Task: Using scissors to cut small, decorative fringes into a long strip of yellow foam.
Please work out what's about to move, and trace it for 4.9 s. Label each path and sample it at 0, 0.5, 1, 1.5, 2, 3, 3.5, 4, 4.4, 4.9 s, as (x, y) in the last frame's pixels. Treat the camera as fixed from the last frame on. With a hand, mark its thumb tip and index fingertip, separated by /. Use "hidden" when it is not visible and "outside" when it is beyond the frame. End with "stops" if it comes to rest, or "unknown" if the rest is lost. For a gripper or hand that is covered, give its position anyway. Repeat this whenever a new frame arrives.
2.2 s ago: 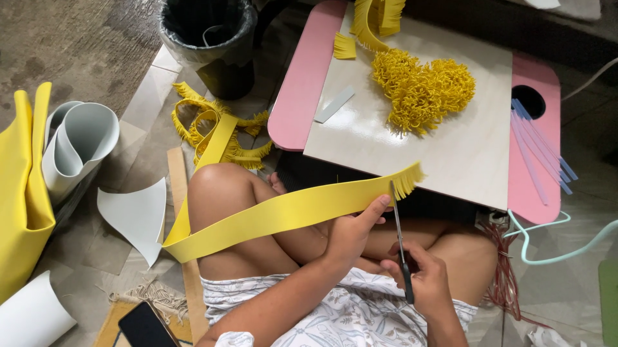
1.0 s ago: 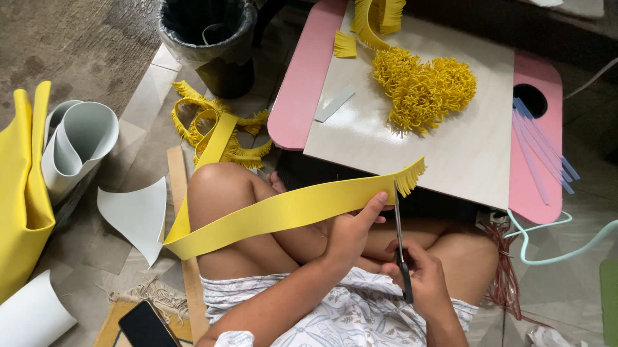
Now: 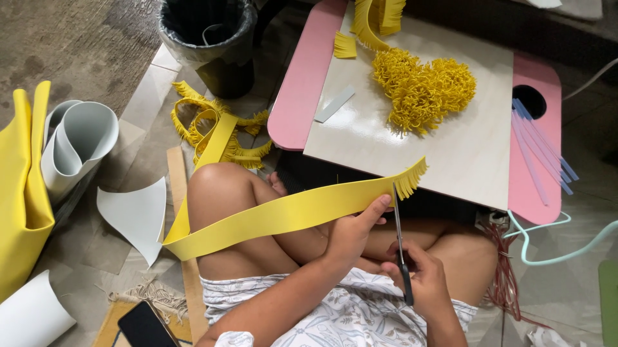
left hand: (385, 202)/(387, 195) (380, 199)/(381, 192) (384, 204)/(386, 198) (389, 208)/(390, 211) (390, 207)/(390, 210) (386, 205)/(388, 204) (392, 210)/(393, 211) stops
right hand: (380, 268)/(390, 254) (382, 273)/(387, 253) (395, 276)/(379, 246) (388, 265)/(380, 241) (381, 261)/(385, 249) (393, 269)/(380, 242) (385, 265)/(383, 244) (385, 262)/(386, 248) (382, 266)/(385, 246) (383, 268)/(385, 244)

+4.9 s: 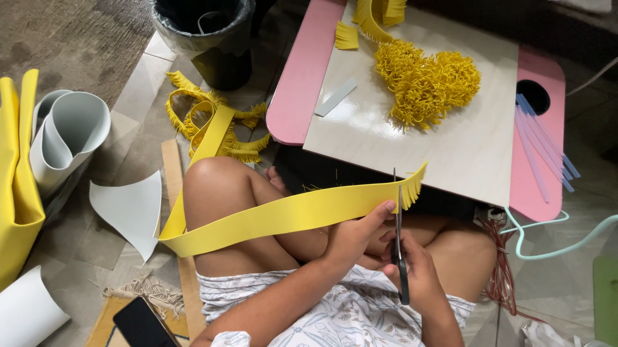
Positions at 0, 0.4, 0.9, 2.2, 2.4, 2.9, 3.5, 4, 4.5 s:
black-handled scissors: (398, 237) (399, 233) (399, 232) (399, 235) (400, 230) (400, 232) (409, 231) (408, 230) (426, 221)
left hand: (389, 207)/(389, 208) (385, 205)/(387, 205) (386, 205)/(387, 205) (386, 205)/(389, 203) (388, 205)/(390, 202) (390, 207)/(393, 205) (395, 216)/(393, 236) (395, 217)/(393, 237) (379, 204)/(386, 199)
right hand: (381, 267)/(383, 242) (385, 264)/(383, 244) (380, 262)/(384, 244) (380, 265)/(387, 235) (376, 259)/(388, 240) (378, 261)/(389, 241) (407, 263)/(386, 233) (399, 257)/(384, 234) (415, 247)/(401, 228)

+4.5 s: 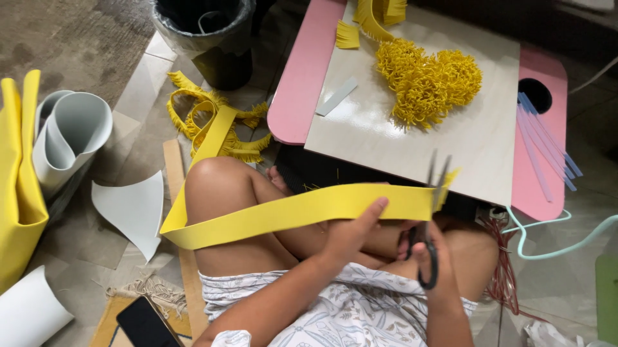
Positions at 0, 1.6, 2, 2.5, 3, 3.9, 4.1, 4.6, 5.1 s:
black-handled scissors: (429, 220) (461, 195) (410, 164) (397, 166) (402, 155) (404, 159) (399, 163) (391, 171) (390, 167)
long yellow foam strip: (270, 215) (246, 194) (264, 185) (269, 180) (270, 175) (269, 171) (269, 169) (268, 166) (266, 165)
right hand: (418, 247)/(404, 227) (442, 211)/(441, 199) (385, 187)/(393, 165) (373, 187)/(393, 156) (384, 185)/(409, 156) (401, 184)/(382, 167) (401, 187)/(375, 166) (382, 193)/(372, 173) (372, 190)/(373, 181)

